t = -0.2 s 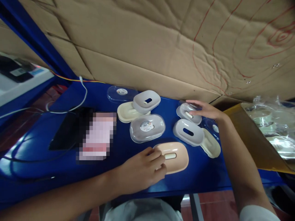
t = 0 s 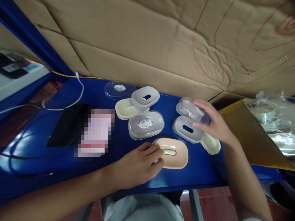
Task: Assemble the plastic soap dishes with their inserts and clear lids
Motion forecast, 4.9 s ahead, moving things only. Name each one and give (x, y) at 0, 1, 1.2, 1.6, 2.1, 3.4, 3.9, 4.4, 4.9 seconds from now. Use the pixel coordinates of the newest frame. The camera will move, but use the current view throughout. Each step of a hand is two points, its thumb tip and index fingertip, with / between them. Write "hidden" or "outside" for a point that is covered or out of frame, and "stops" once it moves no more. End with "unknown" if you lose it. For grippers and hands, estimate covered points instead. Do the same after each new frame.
peach soap dish: (171, 153) (171, 133) (169, 130) (165, 116) (163, 113) stops
clear lid with sticker: (195, 112) (174, 133) (171, 130) (166, 115) (163, 112) stops
cream soap dish base: (211, 144) (211, 144) (211, 144) (211, 144) (207, 157) hidden hidden hidden hidden
grey slotted soap dish insert: (188, 129) (188, 129) (188, 129) (188, 129) (188, 129) (173, 138) (173, 143) (173, 143) (169, 145)
clear lid with sticker: (213, 125) (213, 125) (213, 125) (213, 125) (213, 125) (213, 125) (208, 122) (197, 141) (171, 146)
left hand: (159, 166)/(160, 163) (162, 163)/(171, 155) (161, 161)/(168, 153) (160, 157)/(170, 145) (162, 163)/(171, 153) (158, 158)/(165, 143) (158, 157)/(164, 147) (158, 155)/(167, 141) (160, 157)/(169, 139)
right hand: (189, 126)/(190, 106) (173, 145)/(179, 132) (180, 146)/(181, 140) (178, 143)/(177, 124) (211, 178)/(205, 168) (182, 152)/(176, 145) (198, 124)/(201, 112) (197, 149)/(196, 127) (171, 164)/(166, 146)

